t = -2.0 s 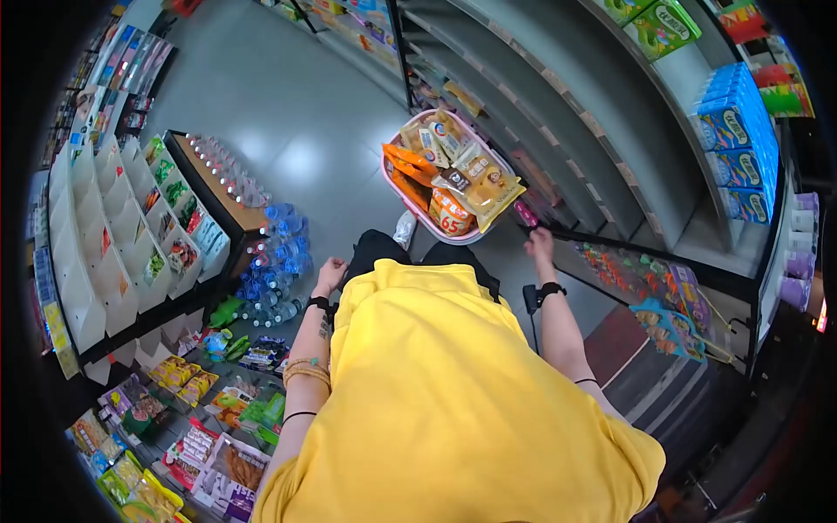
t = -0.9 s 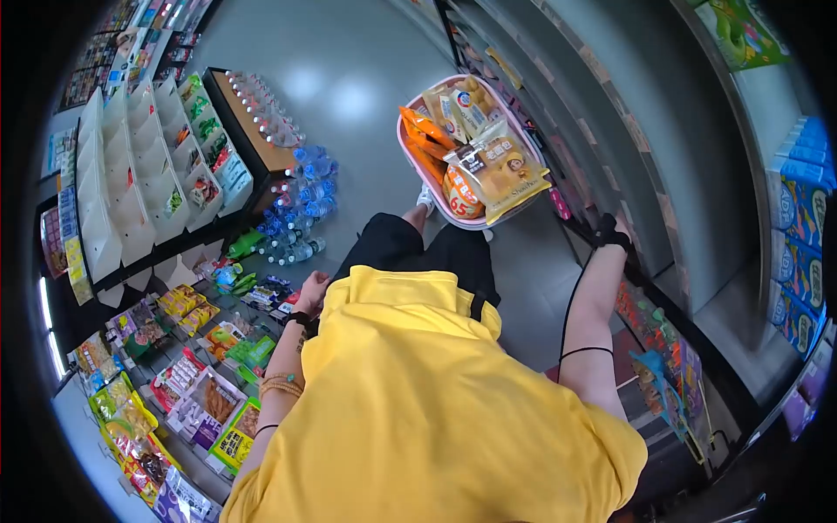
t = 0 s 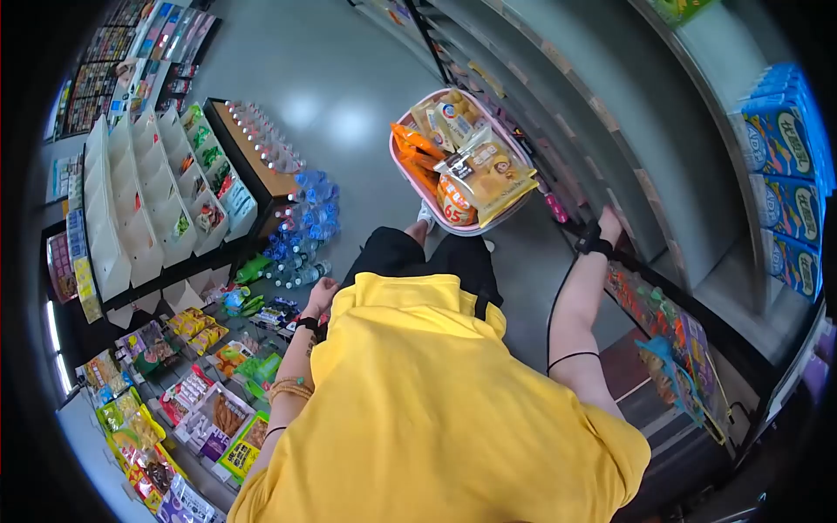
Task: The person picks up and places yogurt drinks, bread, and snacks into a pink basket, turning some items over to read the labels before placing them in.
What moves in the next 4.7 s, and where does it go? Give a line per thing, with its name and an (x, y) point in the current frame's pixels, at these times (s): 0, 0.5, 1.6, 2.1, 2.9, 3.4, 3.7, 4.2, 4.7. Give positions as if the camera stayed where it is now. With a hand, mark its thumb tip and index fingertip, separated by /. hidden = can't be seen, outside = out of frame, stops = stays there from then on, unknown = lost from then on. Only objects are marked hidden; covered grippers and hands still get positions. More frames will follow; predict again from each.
yellow and cream bread packet: hidden hidden (614, 232) (598, 229) (565, 266) (488, 285) (466, 279) (444, 249) (446, 232)
yellow and cream bread packet: hidden hidden (595, 206) (575, 200) (529, 237) (512, 193) (487, 186) (456, 219) (425, 253)
left hand: (338, 285)/(333, 283) (335, 278)/(331, 275) (336, 227)/(333, 223) (326, 207)/(323, 204) (349, 150)/(354, 138) (404, 258)/(468, 206) (396, 265)/(451, 222) (412, 225)/(454, 201) (393, 207)/(445, 174)
right hand: (609, 203)/(612, 204) (607, 195)/(614, 196) (612, 218)/(609, 211) (589, 231)/(592, 224) (533, 279)/(545, 266) (455, 300)/(508, 277) (425, 300)/(488, 274) (487, 334)/(498, 255) (482, 271)/(493, 235)

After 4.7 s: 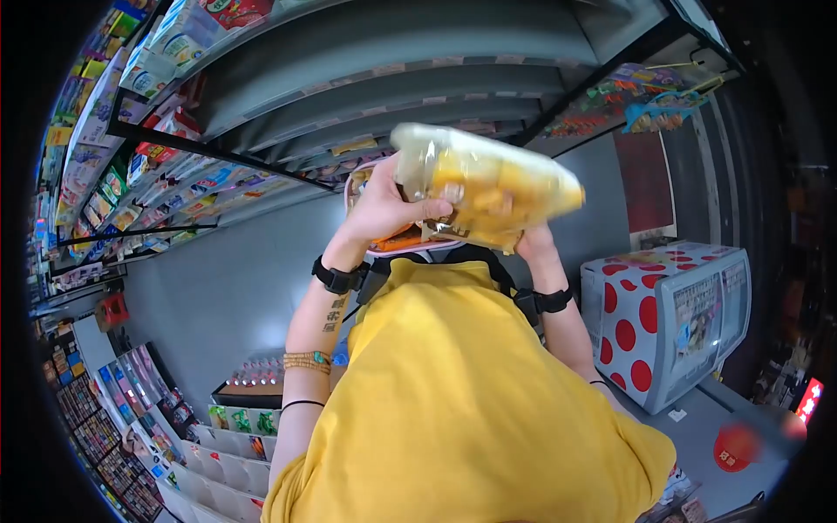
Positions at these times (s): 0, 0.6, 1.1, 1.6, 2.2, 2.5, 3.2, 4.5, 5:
yellow and cream bread packet: (489, 180) (448, 235) (450, 240) (465, 238) (469, 249) (469, 252) (525, 223) (569, 258) (558, 264)
yellow and cream bread packet: (487, 230) (520, 196) (523, 211) (433, 274) (433, 273) (431, 275) (459, 189) (512, 182) (510, 192)
left hand: (452, 207)/(449, 163) (439, 216)/(452, 188) (447, 218)/(457, 180) (454, 230)/(479, 192) (467, 246)/(507, 217) (471, 254)/(515, 229) (427, 271)/(417, 179) (504, 282)/(495, 226) (490, 279)/(472, 223)
right hand: (522, 190)/(499, 174) (539, 229)/(500, 193) (531, 234)/(502, 206) (530, 258)/(499, 220) (522, 300)/(484, 234) (545, 289)/(492, 239) (536, 276)/(538, 208) (540, 303)/(554, 247) (534, 306)/(551, 253)

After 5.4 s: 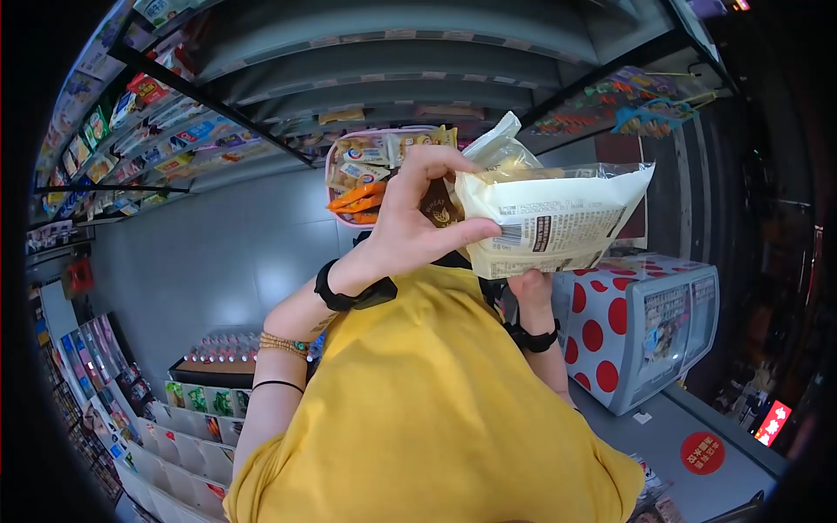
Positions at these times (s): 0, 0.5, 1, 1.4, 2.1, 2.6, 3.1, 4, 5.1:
yellow and cream bread packet: (552, 218) (550, 207) (537, 174) (514, 128) (380, 144) (341, 146) (392, 111) (437, 74) (445, 105)
yellow and cream bread packet: (500, 154) (498, 146) (543, 174) (580, 199) (558, 138) (494, 154) (508, 141) (511, 132) (514, 150)
left hand: (492, 232)/(467, 166) (484, 207)/(457, 162) (501, 196)/(496, 134) (477, 148)/(480, 105) (388, 138)/(436, 127) (373, 135)/(425, 127) (391, 111)/(442, 106) (417, 99)/(466, 95) (431, 137)/(402, 102)
right hand: (529, 273)/(533, 218) (531, 264)/(530, 207) (521, 239)/(531, 188) (572, 215)/(582, 167) (569, 188)/(590, 172) (508, 210)/(512, 195) (516, 190)/(528, 155) (487, 205)/(512, 148) (534, 164)/(534, 138)

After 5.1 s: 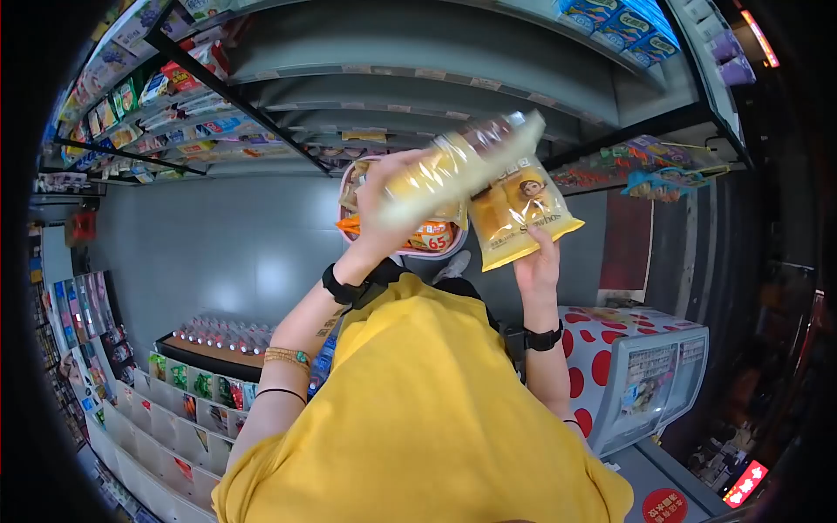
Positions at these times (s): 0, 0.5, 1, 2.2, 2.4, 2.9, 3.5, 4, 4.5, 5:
yellow and cream bread packet: (458, 167) (528, 219) (506, 219) (507, 208) (497, 224) (372, 246) (290, 279) (294, 271) (298, 262) (309, 245)
yellow and cream bread packet: (518, 212) (530, 259) (551, 250) (510, 222) (502, 230) (412, 242) (321, 256) (327, 248) (334, 240) (351, 230)
yellow and cream bread packet: hidden hidden hidden hidden hidden (442, 189) (427, 190) (428, 189) (478, 210) (515, 266)
left hand: (440, 196)/(418, 160) (486, 248)/(506, 213) (503, 246)/(476, 184) (484, 211)/(483, 190) (480, 232)/(469, 190) (350, 252)/(366, 234) (275, 297)/(288, 276) unknown
right hand: (534, 229)/(540, 201) (555, 239)/(538, 218) (548, 264)/(552, 230) (565, 278)/(549, 219) (527, 261)/(525, 218) (468, 231)/(464, 222) (437, 216)/(441, 161) (437, 213)/(426, 172) (518, 231)/(472, 200) (581, 307)/(485, 203)

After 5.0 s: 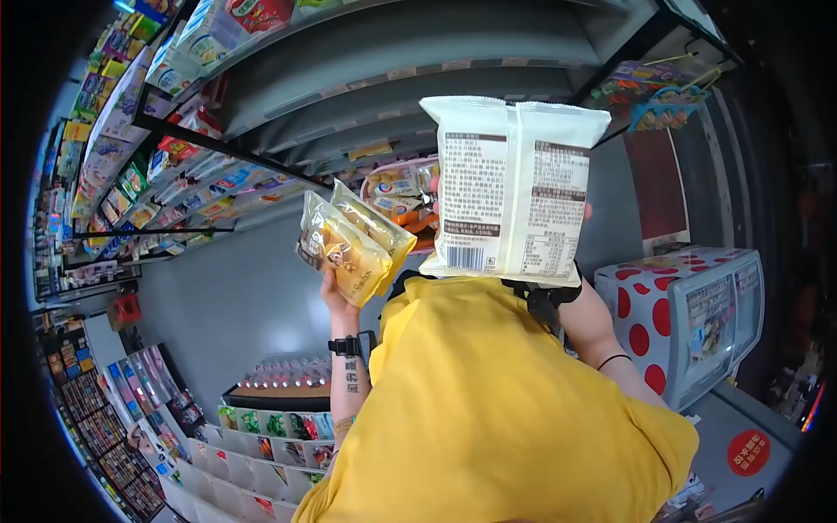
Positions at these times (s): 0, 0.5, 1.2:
yellow and cream bread packet: (343, 250) (347, 239) (346, 232)
yellow and cream bread packet: (377, 226) (384, 216) (382, 206)
yellow and cream bread packet: (511, 191) (529, 178) (563, 162)
right hand: (578, 203)/(469, 148) (607, 165)/(471, 138) (593, 156)/(522, 128)

